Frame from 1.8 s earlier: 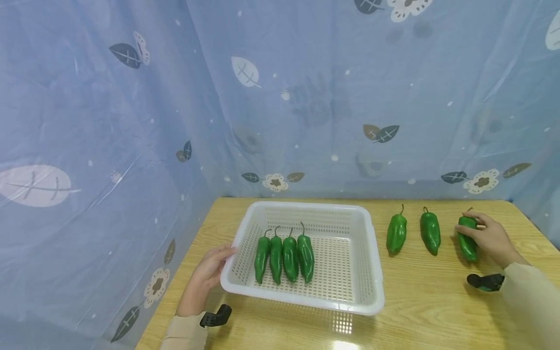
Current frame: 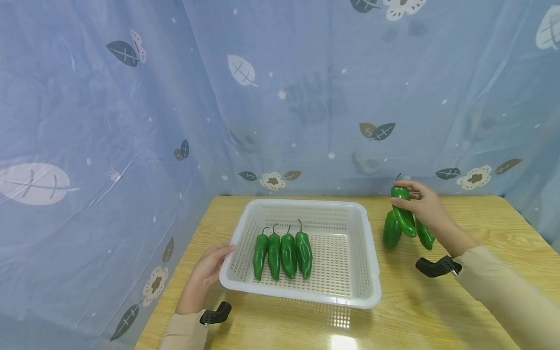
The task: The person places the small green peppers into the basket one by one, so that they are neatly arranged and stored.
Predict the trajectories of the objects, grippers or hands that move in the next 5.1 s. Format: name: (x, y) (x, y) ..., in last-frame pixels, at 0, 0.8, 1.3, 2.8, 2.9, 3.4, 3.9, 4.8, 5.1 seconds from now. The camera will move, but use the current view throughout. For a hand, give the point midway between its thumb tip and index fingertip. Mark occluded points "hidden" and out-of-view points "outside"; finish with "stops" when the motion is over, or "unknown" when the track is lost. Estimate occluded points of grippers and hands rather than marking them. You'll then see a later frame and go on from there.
green pepper: (403, 210) (357, 209) (333, 219) (318, 249) (318, 250) (318, 255) stops
right hand: (395, 191) (349, 191) (325, 204) (309, 237) (309, 238) (313, 240) (312, 239) (319, 216) (331, 203)

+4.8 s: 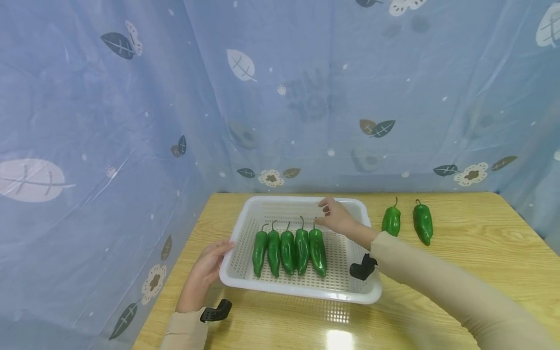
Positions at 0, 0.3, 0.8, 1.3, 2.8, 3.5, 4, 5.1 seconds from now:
right hand: (319, 213) (331, 200) (357, 182) (388, 178) (431, 204) (422, 207) (420, 209) (416, 203)

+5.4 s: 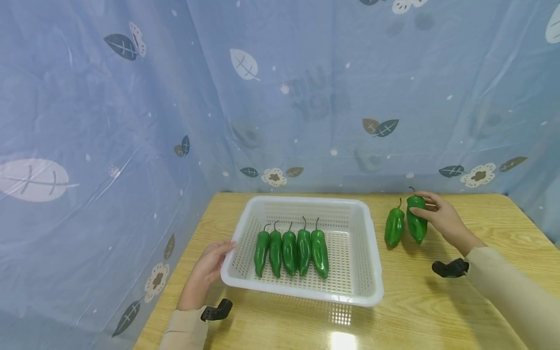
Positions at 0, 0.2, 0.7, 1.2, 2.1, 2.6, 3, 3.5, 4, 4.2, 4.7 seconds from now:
dark green pepper: (417, 219) (414, 215) (397, 214) (378, 215) (343, 230) (332, 239) (332, 246) (334, 254) (333, 256) stops
right hand: (416, 199) (413, 196) (396, 195) (375, 197) (336, 211) (325, 222) (326, 230) (329, 237) (329, 242) stops

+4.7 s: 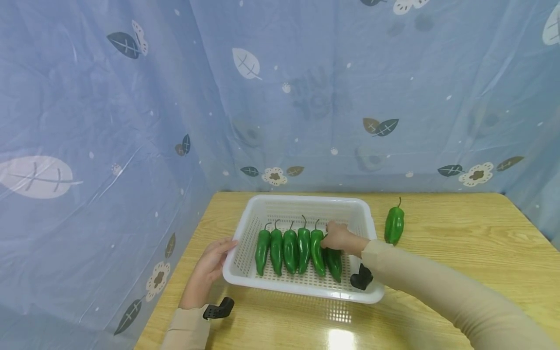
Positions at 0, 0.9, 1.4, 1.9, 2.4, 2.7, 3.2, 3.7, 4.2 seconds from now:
right hand: (327, 239) (331, 226) (337, 212) (352, 198) (376, 193) (391, 194) (405, 203) (400, 210) (395, 210)

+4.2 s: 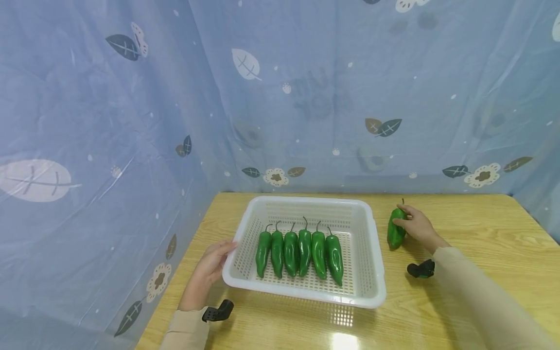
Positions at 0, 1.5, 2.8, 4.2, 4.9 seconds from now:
bright green pepper: (396, 228) (398, 213) (358, 209) (346, 247) hidden
right hand: (398, 212) (402, 196) (355, 193) (342, 232) unknown

